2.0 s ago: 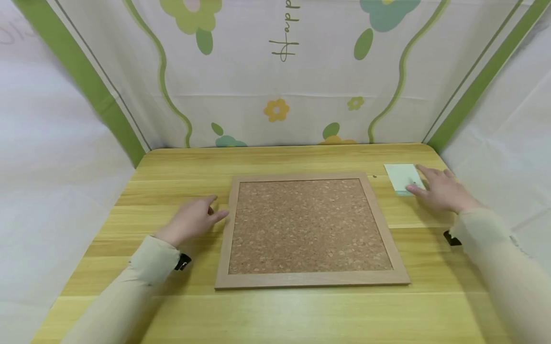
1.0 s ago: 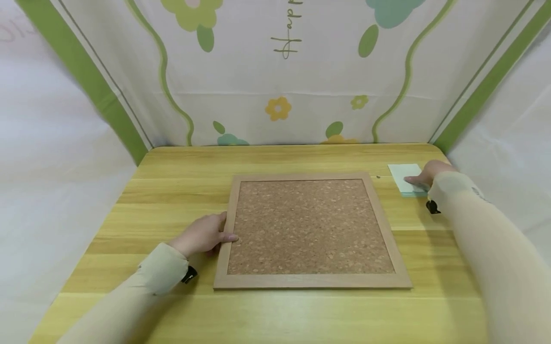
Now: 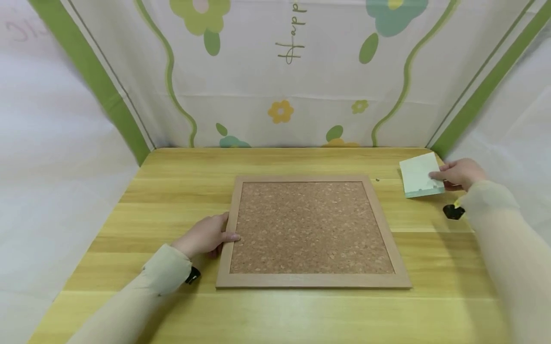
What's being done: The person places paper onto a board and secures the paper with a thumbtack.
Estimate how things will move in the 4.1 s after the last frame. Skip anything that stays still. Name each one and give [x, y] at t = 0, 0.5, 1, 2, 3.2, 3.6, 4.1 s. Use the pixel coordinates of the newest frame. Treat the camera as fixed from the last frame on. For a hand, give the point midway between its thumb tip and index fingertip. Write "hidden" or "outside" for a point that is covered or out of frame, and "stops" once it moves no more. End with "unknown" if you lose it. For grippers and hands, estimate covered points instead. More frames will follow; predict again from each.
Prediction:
pale green note paper: [422, 176] [417, 158] [376, 177] [310, 205] [291, 223] [293, 215] hidden
left hand: [239, 232] [239, 231] [239, 230] [279, 203] [282, 227] [280, 218] unknown
right hand: [435, 177] [432, 161] [390, 177] [324, 204] [307, 225] [309, 216] unknown

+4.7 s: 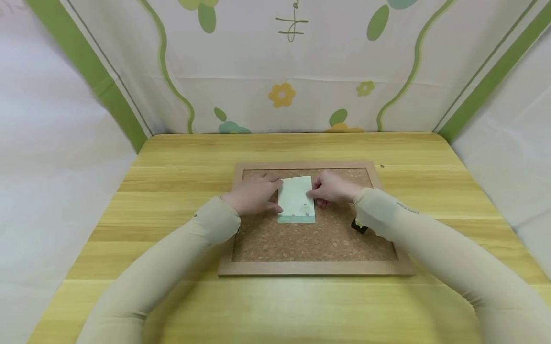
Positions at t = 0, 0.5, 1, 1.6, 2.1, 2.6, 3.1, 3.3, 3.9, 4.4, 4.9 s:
small thumbtack: [382, 165] [382, 165] [382, 165] [382, 165] [383, 166] [384, 164] [382, 160] [378, 160] [342, 174] [312, 187] [303, 185]
right hand: [313, 199] [312, 197] [323, 179] [389, 157] [387, 164] [389, 163] [387, 155] [383, 155] [347, 172] [318, 189] [308, 186]

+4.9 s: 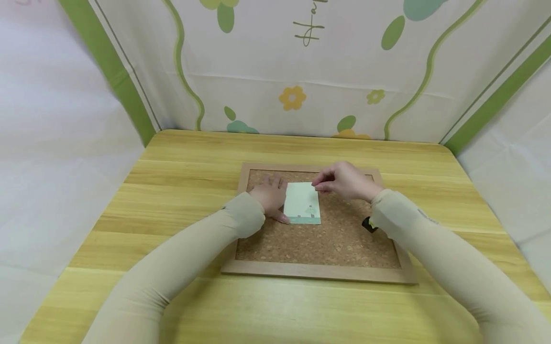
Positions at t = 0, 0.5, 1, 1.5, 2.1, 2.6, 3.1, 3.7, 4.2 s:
right hand: [316, 189] [307, 189] stops

